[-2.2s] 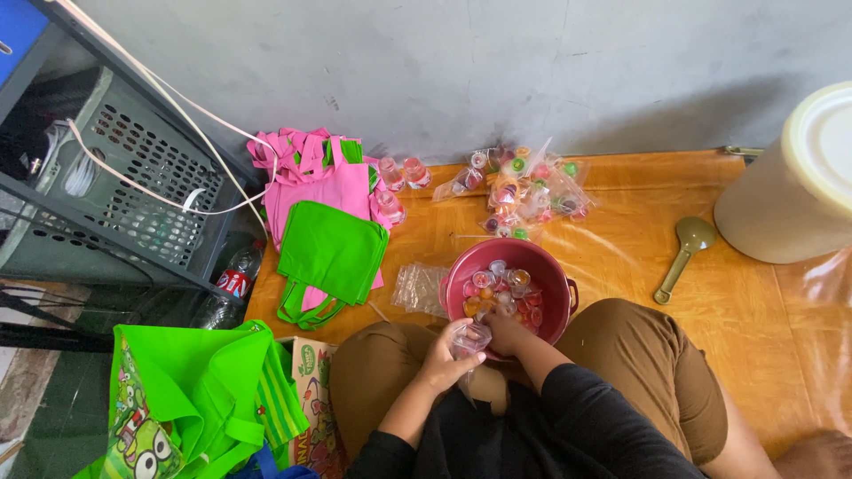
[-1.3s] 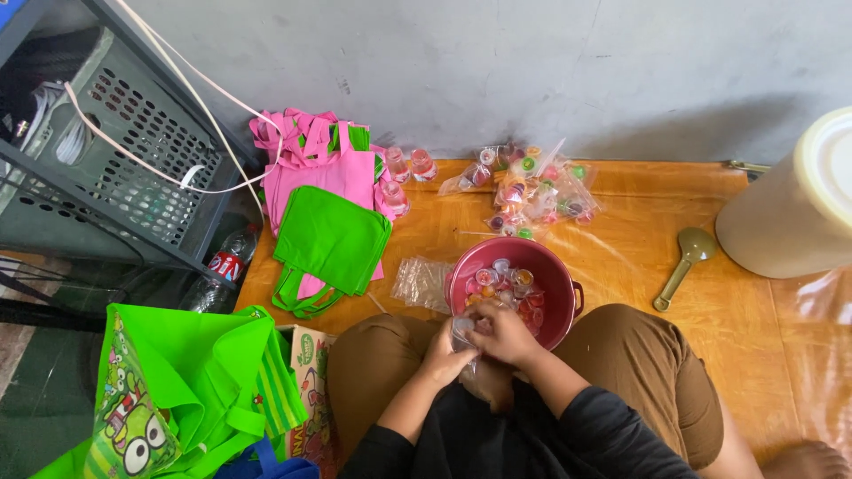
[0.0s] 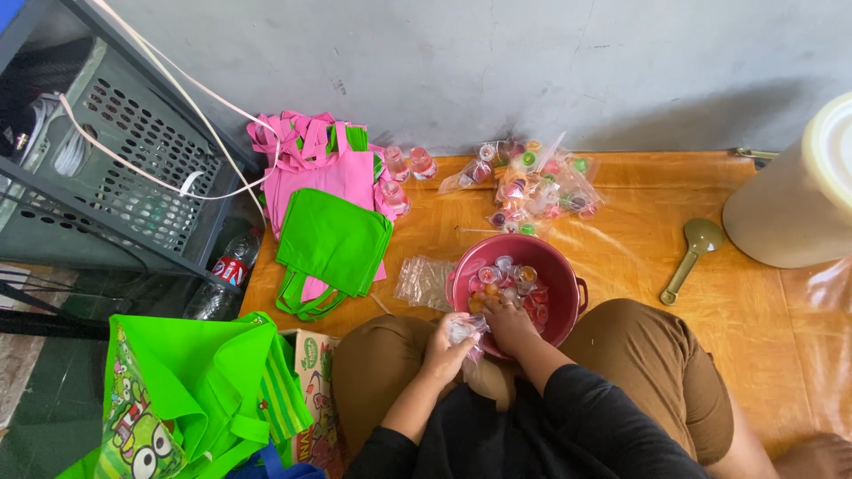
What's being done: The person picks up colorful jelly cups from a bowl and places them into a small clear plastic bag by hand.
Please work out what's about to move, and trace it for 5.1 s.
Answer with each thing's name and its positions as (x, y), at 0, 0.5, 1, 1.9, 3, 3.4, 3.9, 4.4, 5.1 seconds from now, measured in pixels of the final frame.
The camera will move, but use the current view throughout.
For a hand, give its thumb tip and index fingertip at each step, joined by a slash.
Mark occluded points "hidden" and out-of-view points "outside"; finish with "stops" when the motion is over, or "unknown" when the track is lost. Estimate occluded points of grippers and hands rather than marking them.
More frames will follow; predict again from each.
small clear plastic bag: (465, 337) (465, 335) (467, 336) (468, 337) (468, 340) (467, 346) (466, 348) (465, 354) (468, 360)
small jelly cup: hidden hidden hidden hidden (487, 310) (468, 326) (466, 335) hidden hidden
left hand: (478, 336)/(468, 315) (481, 341)/(471, 318) (484, 344)/(473, 319) (483, 345)/(474, 321) (482, 345)/(474, 320) (484, 348)/(472, 324) (486, 350)/(473, 325) (483, 342)/(473, 321) (468, 352)/(473, 323)
right hand: (493, 325)/(480, 313) (489, 328)/(489, 326) (495, 331)/(501, 329) (488, 323)/(483, 320) (487, 306)/(488, 303) (468, 323)/(461, 317) (469, 339)/(466, 334) (464, 335)/(462, 317) (462, 353)/(479, 352)

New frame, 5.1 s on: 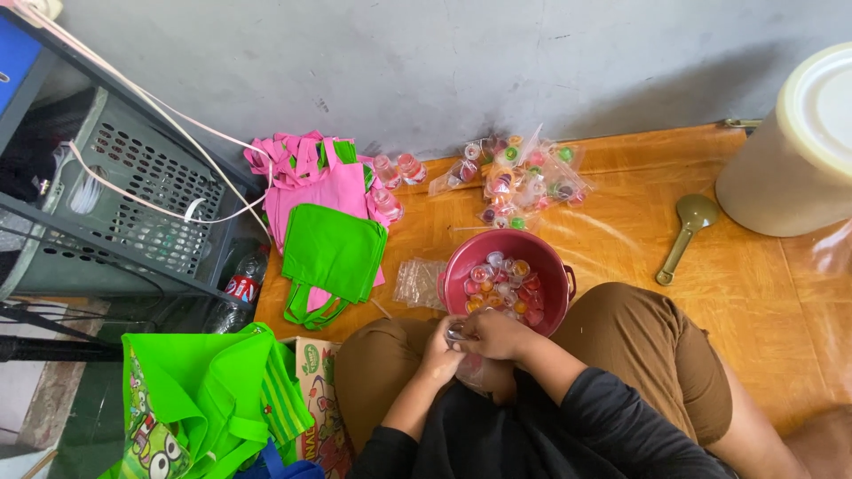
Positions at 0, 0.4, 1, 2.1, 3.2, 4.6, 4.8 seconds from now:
small clear plastic bag: (466, 357) (466, 357) (463, 339) (460, 328) (464, 326) (467, 324) (471, 325)
left hand: (468, 349)/(471, 320) (474, 348)/(470, 318) (459, 328)/(462, 321) (445, 317)/(448, 308) (449, 318)/(452, 311) stops
right hand: (457, 350)/(474, 347) (458, 338)/(466, 341) (463, 312)/(461, 322) (476, 309)/(474, 304) (475, 314)/(475, 313) stops

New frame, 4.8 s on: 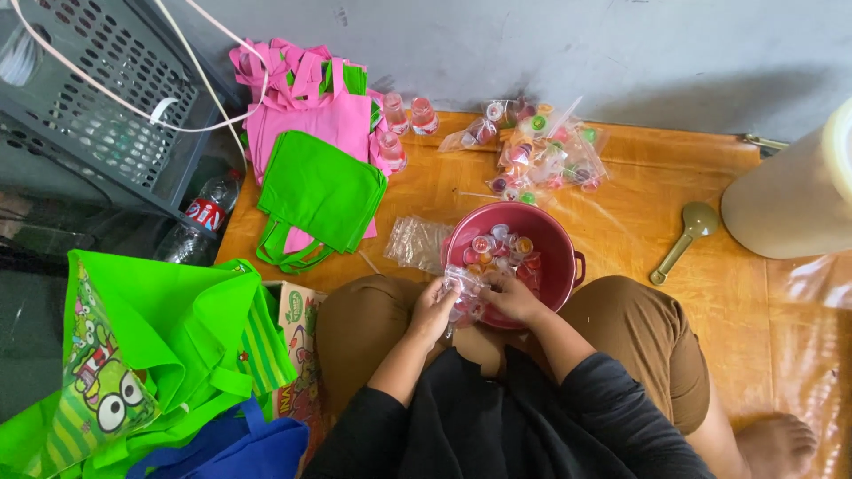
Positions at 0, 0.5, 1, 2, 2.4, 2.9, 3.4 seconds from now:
small clear plastic bag: (465, 294) (472, 291) (463, 295) (458, 303) (454, 301) (494, 254) (557, 132)
left hand: (454, 287)/(454, 284) (450, 281)/(459, 283) (442, 278)/(450, 275) (455, 285)/(454, 279) (437, 281)/(438, 278) (421, 270)/(416, 257) (415, 251)/(398, 243)
right hand: (475, 288)/(473, 284) (483, 266)/(485, 267) (476, 272)/(474, 271) (463, 291)/(461, 286) (470, 293)/(472, 292) (513, 231)/(510, 230) (534, 245)/(531, 233)

